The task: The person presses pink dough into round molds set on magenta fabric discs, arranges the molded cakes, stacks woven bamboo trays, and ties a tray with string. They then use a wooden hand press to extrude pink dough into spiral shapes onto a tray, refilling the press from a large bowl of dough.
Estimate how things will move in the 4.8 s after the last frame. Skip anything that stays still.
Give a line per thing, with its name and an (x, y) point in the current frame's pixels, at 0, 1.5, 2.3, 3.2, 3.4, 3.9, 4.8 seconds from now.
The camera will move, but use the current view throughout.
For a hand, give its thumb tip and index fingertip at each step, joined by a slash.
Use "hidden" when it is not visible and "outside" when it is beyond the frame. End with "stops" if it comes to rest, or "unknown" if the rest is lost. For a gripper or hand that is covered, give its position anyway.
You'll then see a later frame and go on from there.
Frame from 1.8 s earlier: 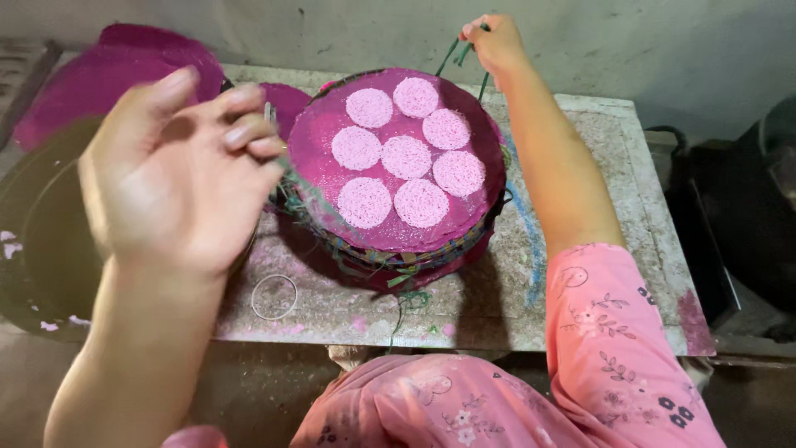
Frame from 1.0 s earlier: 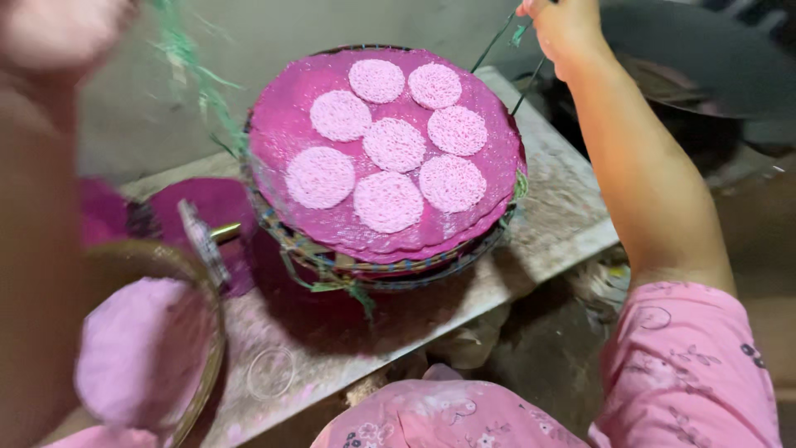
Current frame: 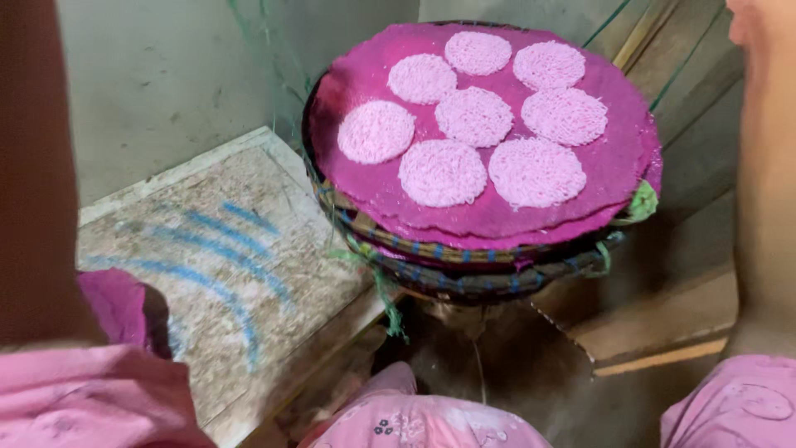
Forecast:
stack of bamboo trays with pink cakes and green strings: (479, 152) (403, 122) (371, 167) (371, 167) hidden hidden hidden
metal pot lid with red handle: (485, 70) (485, 70) (490, 119) (453, 72) (427, 94) (409, 120) (407, 113)
left hand: (242, 306)/(232, 313) outside (208, 236)/(196, 234) (418, 153)/(416, 121) (400, 172)/(396, 141) (375, 185)/(369, 156) (342, 240)/(307, 216)
right hand: outside/(661, 4) (499, 66)/(501, 66) (517, 71)/(507, 81) outside/(481, 10) (416, 19)/(424, 22) (388, 49)/(405, 52) (415, 100)/(412, 76)

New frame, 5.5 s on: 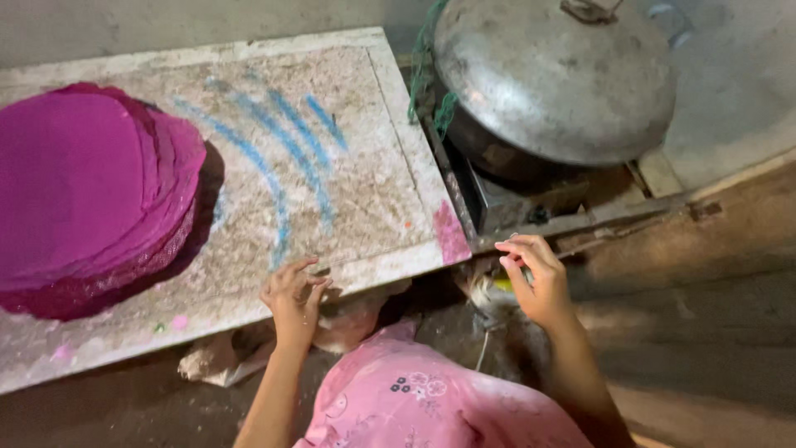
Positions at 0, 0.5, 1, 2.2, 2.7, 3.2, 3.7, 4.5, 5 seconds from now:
stack of magenta mesh discs: (87, 197) (87, 197) (87, 197) (199, 200) (133, 191) stops
left hand: (324, 283)/(321, 282) (305, 311)/(299, 292) (1, 278)/outside (85, 242)/(102, 234) outside outside outside outside/(24, 300) outside
right hand: (506, 258)/(502, 245) (512, 356)/(509, 345) (259, 240)/(272, 228) (314, 180)/(354, 175) outside (24, 283)/(24, 265) outside outside/(21, 289) outside

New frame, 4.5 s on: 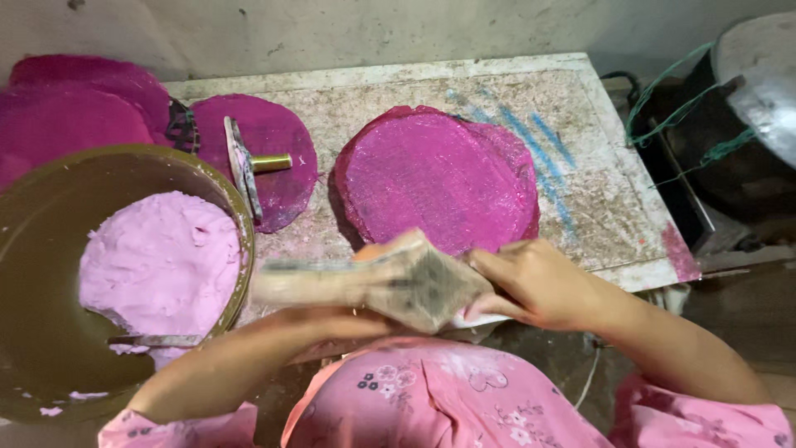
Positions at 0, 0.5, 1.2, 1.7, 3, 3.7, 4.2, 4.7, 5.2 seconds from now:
wooden press handle with orange barrel: (367, 268) (86, 257) (8, 326) (7, 346) (81, 273) (111, 291) (80, 290) (73, 274) (28, 217)
wooden press handle with white plunger: (417, 284) (325, 273) (23, 234) (14, 261) (133, 212) (181, 233) (143, 227) (118, 211) (40, 149)
thin metal knife: (155, 340) (155, 340) (140, 337) (145, 313) (115, 281) (134, 289) (97, 277) (143, 291) (176, 283)
left hand: (416, 324)/(427, 281) (100, 285)/(137, 251) (59, 328)/(49, 308) (57, 319)/(24, 299) (126, 286)/(124, 265) (144, 313)/(138, 249) (125, 314)/(93, 237) (118, 285)/(98, 244) (59, 220)/(48, 199)
right hand: (474, 312)/(489, 275) (389, 278)/(373, 249) (170, 335)/(182, 312) (172, 319)/(181, 313) (163, 308)/(150, 288) (175, 316)/(165, 295) (141, 312)/(128, 290) (176, 324)/(165, 310) (199, 323)/(195, 302)

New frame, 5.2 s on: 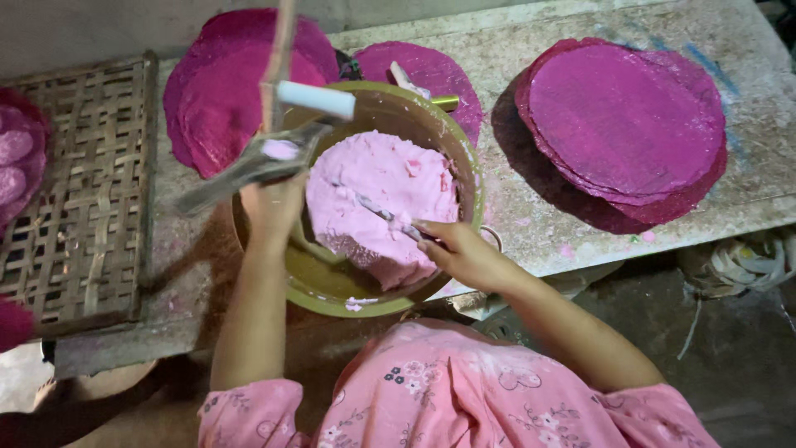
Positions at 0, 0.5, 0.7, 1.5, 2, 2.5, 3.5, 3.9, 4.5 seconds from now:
wooden press handle with orange barrel: (271, 156) (455, 209) (503, 198) (622, 129) (650, 140) (631, 133) (631, 125) (684, 91) (666, 98)
wooden press handle with white plunger: (284, 90) (601, 148) (699, 148) (739, 104) (688, 112) (662, 109) (688, 112) (739, 80) (726, 80)
thin metal knife: (388, 217) (363, 213) stops
left hand: (296, 158)/(283, 139) (473, 245)/(475, 225) (530, 228)/(535, 200) (674, 159)/(666, 136) (589, 72)/(610, 52) (559, 69)/(575, 62) (592, 126)/(601, 133) (596, 174)/(603, 154) (498, 106)/(481, 100)
right hand: (424, 249)/(411, 232) (648, 128)/(586, 85) (692, 176)/(751, 85) outside/(759, 86) (725, 130)/(677, 174) (707, 120)/(697, 170) (760, 112)/(715, 161) (791, 91)/(707, 122) (790, 80)/(692, 127)

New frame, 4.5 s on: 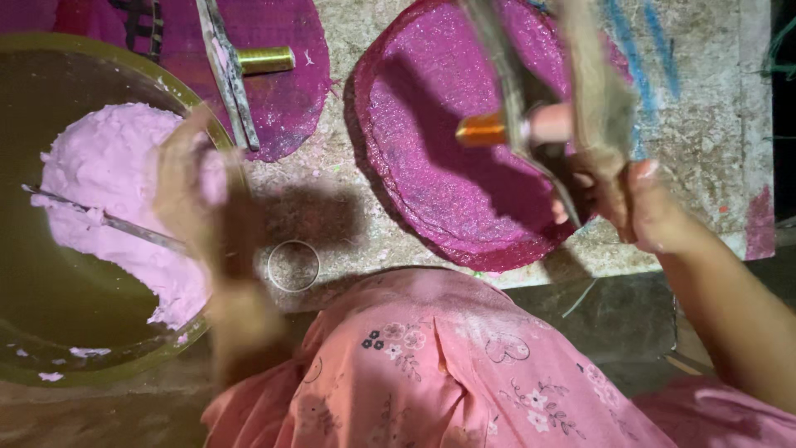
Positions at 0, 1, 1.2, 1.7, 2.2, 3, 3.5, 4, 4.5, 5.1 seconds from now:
wooden press handle with orange barrel: (520, 127) (434, 151) (441, 175) (420, 155) (470, 134) (503, 161) (519, 141) (529, 114) (593, 127) (637, 158)
wooden press handle with white plunger: (595, 122) (480, 131) (488, 153) (466, 134) (519, 114) (554, 142) (573, 131) (583, 98) (652, 137) (695, 175)
left hand: (225, 135)/(215, 111) (333, 28)/(371, 39) (335, 61)/(374, 66) (305, 37)/(348, 45) (375, 15)/(414, 16) (418, 38)/(457, 46) (481, 149)/(499, 135) (449, 133)/(462, 110) (457, 129)/(464, 102) (449, 150)/(453, 143)
right hand: (651, 161)/(551, 169) (527, 160)/(528, 202) (537, 178)/(536, 231) (515, 166)/(518, 212) (563, 143)/(566, 186) (600, 174)/(595, 223) (616, 173)/(594, 216) (619, 140)/(571, 172) (674, 179)/(599, 171) (698, 228)/(609, 202)

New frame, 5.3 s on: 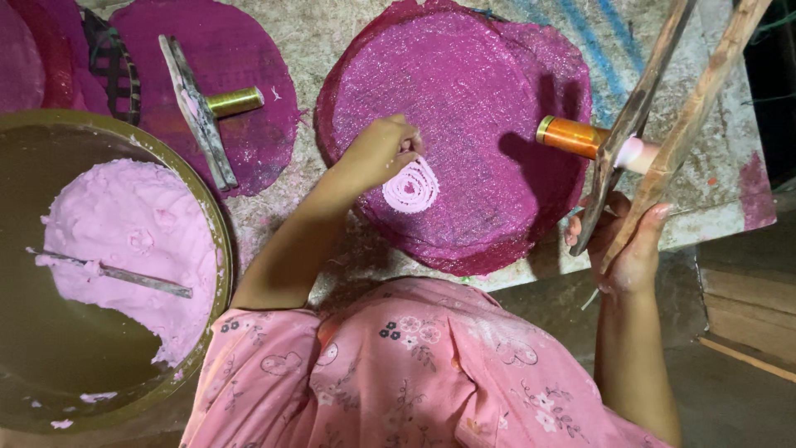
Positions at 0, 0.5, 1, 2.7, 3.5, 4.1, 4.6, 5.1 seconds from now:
wooden press handle with orange barrel: (609, 147) (602, 147) (580, 123) (579, 121) (602, 142) (480, 146) (387, 149) (370, 142)
wooden press handle with white plunger: (665, 158) (659, 159) (639, 130) (641, 127) (663, 153) (522, 134) (424, 127) (406, 122)
pink dough spiral: (410, 187) (411, 186) (409, 185) (409, 185) (409, 185) (446, 202) stops
left hand: (412, 160)/(415, 152) (397, 161)/(407, 148) (208, 191)/(209, 171) (359, 169)/(370, 143) (379, 143)/(385, 131) (354, 139)/(312, 114) (281, 65)/(316, 77) (254, 52)/(296, 66)
right hand: (676, 212)/(589, 195) (667, 211)/(584, 194) (649, 180)/(569, 170) (652, 187)/(567, 176) (671, 219)/(578, 197) (565, 170)/(507, 186) (470, 146)/(488, 186) (450, 140)/(461, 170)

